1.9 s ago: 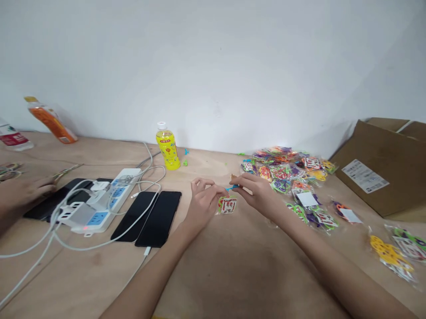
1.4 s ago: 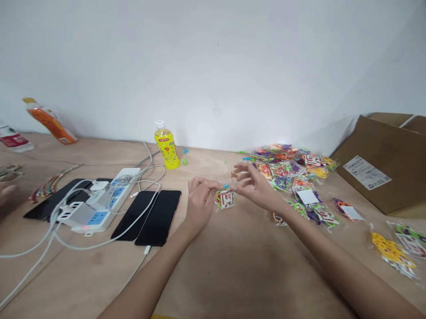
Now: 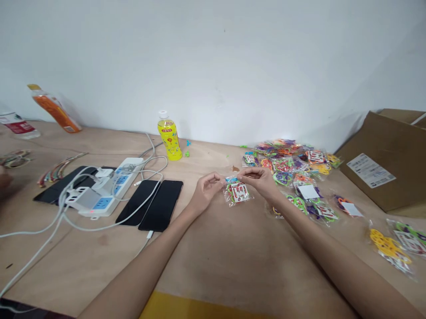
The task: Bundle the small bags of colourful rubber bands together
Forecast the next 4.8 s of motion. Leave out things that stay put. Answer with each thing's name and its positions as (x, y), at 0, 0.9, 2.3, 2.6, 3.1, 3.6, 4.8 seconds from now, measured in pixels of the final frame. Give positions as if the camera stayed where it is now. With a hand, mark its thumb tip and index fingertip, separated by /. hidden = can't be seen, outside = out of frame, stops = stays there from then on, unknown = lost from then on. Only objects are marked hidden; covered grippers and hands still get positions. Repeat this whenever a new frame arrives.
clear bag with red-and-white pieces: (236, 192) (262, 161) (291, 169) stops
bag of yellow bands with white card: (277, 211) (277, 211) (270, 204) (247, 191) (240, 189) (236, 182) (224, 178)
small bag of blue, green and white pieces: (249, 159) (249, 159) (249, 159) (249, 159) (249, 159) (247, 158) (243, 167)
left hand: (228, 182)/(224, 187) (240, 200)/(239, 189) (256, 210)/(263, 213) (236, 186)/(240, 186) (239, 189)/(234, 180) (235, 183)/(227, 174) (232, 177)/(222, 170)
right hand: (237, 178)/(239, 178) (271, 152)/(273, 151) (255, 172)/(254, 171) (253, 172)/(250, 163) (253, 167)/(251, 161) (253, 165)/(250, 164) (259, 159)/(254, 158)

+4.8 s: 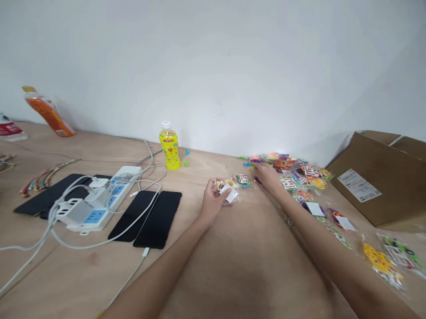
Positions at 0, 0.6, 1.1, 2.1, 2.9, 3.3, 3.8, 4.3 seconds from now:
bag of yellow bands with white card: (228, 191) (236, 194) (241, 196) (242, 198) (255, 205) (314, 169) (330, 199) (330, 199)
bag of green bands: (310, 219) (310, 219) (310, 219) (310, 219) (310, 219) (310, 219) (286, 225) (251, 208)
bag of purple, green and white bands: (338, 237) (338, 237) (338, 237) (338, 237) (338, 237) (338, 237) (329, 243) (280, 222)
left hand: (234, 190)/(223, 182) (241, 197)/(229, 180) (243, 195)/(238, 184) (231, 186)/(225, 187) (245, 198)/(231, 190) (250, 207)/(246, 203) (262, 226)/(256, 210) (240, 204)/(232, 191)
right hand: (258, 171)/(253, 170) (244, 184)/(239, 182) (244, 187)/(243, 189) (247, 185)/(245, 185) (251, 192)/(251, 192) (320, 175)/(323, 173) (272, 232)/(266, 217) (264, 220)/(260, 205)

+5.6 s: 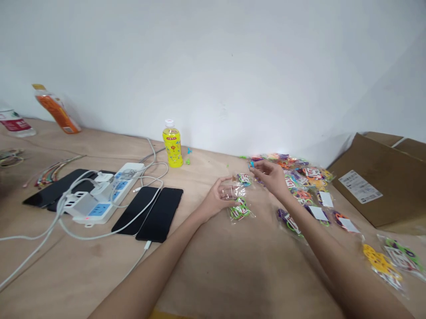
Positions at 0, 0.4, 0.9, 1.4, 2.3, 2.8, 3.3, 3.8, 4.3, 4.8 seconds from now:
bag of green bands: (239, 208) (239, 202) (241, 203) (244, 205) (240, 205) (244, 209) (244, 209) (242, 203) (244, 202) (304, 169)
small blue plastic piece: (252, 164) (237, 190) (244, 188) (240, 195) (243, 191) (244, 198) (242, 196) (244, 195) (244, 193) hidden
left hand: (241, 205)/(233, 180) (239, 196)/(227, 179) (246, 202)/(233, 180) (248, 203)/(238, 183) (248, 205)/(236, 183) (251, 210)/(239, 183) (251, 205)/(240, 186) (238, 191)/(238, 191) (242, 195)/(238, 192) (245, 200)/(244, 200)
right hand: (250, 169)/(251, 167) (240, 195)/(238, 192) (250, 191)/(246, 186) (245, 199)/(242, 198) (245, 194)/(243, 198) (249, 197)/(246, 200) (248, 199)/(245, 199) (251, 191)/(249, 191) (250, 193)/(249, 193) (298, 170)/(297, 165)

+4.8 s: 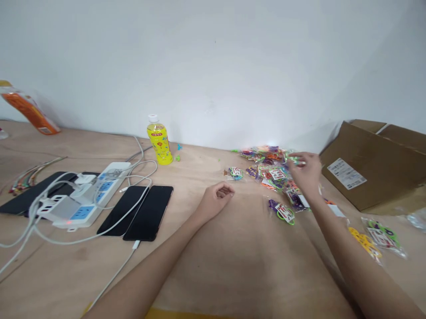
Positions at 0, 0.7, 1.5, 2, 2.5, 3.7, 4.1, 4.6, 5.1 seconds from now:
bag of green bands: (293, 160) (301, 164) stops
bag of purple, green and white bands: (282, 212) (282, 212) (282, 212) (286, 215) (250, 196) (253, 212) (242, 202) (237, 206) (240, 207)
small yellow plastic piece: hidden hidden (257, 156) (259, 166) (244, 184) (243, 203) (232, 193) hidden hidden
left hand: (235, 194)/(234, 195) (232, 201)/(236, 201) (279, 213)/(264, 202) (270, 215)/(266, 207) (246, 189)/(239, 191) (253, 212)/(249, 190) (241, 197)/(232, 188) (235, 191)/(233, 189) (234, 194)/(229, 194)
right hand: (287, 162)/(286, 157) (252, 164)/(251, 160) (260, 158)/(260, 160) (262, 166)/(262, 170) (247, 185)/(247, 188) (252, 199)/(248, 203) (247, 189)/(246, 180) (244, 189)/(246, 190) (247, 191)/(245, 193)

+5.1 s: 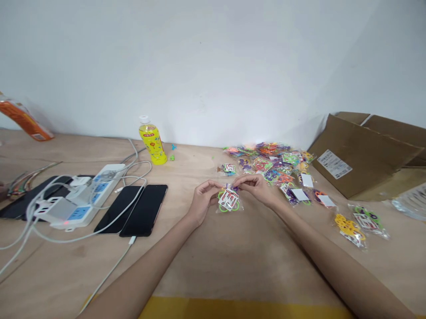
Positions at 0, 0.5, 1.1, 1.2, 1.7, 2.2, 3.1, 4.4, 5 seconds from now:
bag of purple, green and white bands: (228, 200) (233, 197) (237, 200) (236, 202) (243, 200) hidden hidden hidden hidden
bag of yellow and white bands: (349, 229) (349, 229) (349, 229) (349, 229) (349, 229) (343, 219) (223, 204) (198, 178) (192, 179)
left hand: (224, 188)/(220, 189) (228, 189)/(218, 185) (229, 184)/(224, 184) (231, 186)/(224, 186) (233, 198)/(225, 186) (236, 199)/(230, 195) (220, 193)/(217, 188) (195, 173)/(193, 171) (190, 171)/(192, 174)
right hand: (236, 185)/(235, 187) (237, 186)/(238, 185) (240, 194)/(240, 183) (240, 195)/(239, 185) (247, 189)/(247, 181) (326, 212)/(328, 206) (237, 218)/(230, 216) (223, 156)/(226, 153) (223, 156)/(223, 151)

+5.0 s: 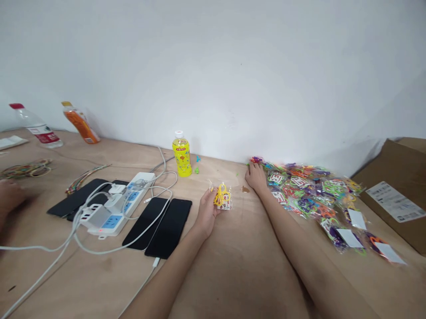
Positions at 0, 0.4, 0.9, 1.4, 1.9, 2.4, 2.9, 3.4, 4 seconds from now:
bag of yellow and white bands: (222, 198) (223, 199) (221, 194) (223, 197) (228, 201) (230, 202) (239, 205) (241, 207) (235, 205)
small green plastic piece: hidden (247, 168) (240, 174) (244, 188) (243, 191) (249, 179) (239, 189) (241, 196) hidden
left hand: (221, 188)/(220, 191) (221, 189)/(222, 192) (225, 191)/(222, 190) (229, 193)/(222, 192) (233, 196)/(228, 190) (235, 197)/(228, 188) (244, 208)/(238, 190) (243, 203)/(239, 190) (230, 193)/(226, 181)
right hand: (249, 171)/(249, 165) (248, 171)/(246, 168) (238, 178)/(235, 176) (247, 190)/(245, 191) (245, 192)/(243, 188) (247, 183)/(245, 185) (240, 189)/(238, 190) (245, 187)/(241, 190) (244, 192)/(240, 186)

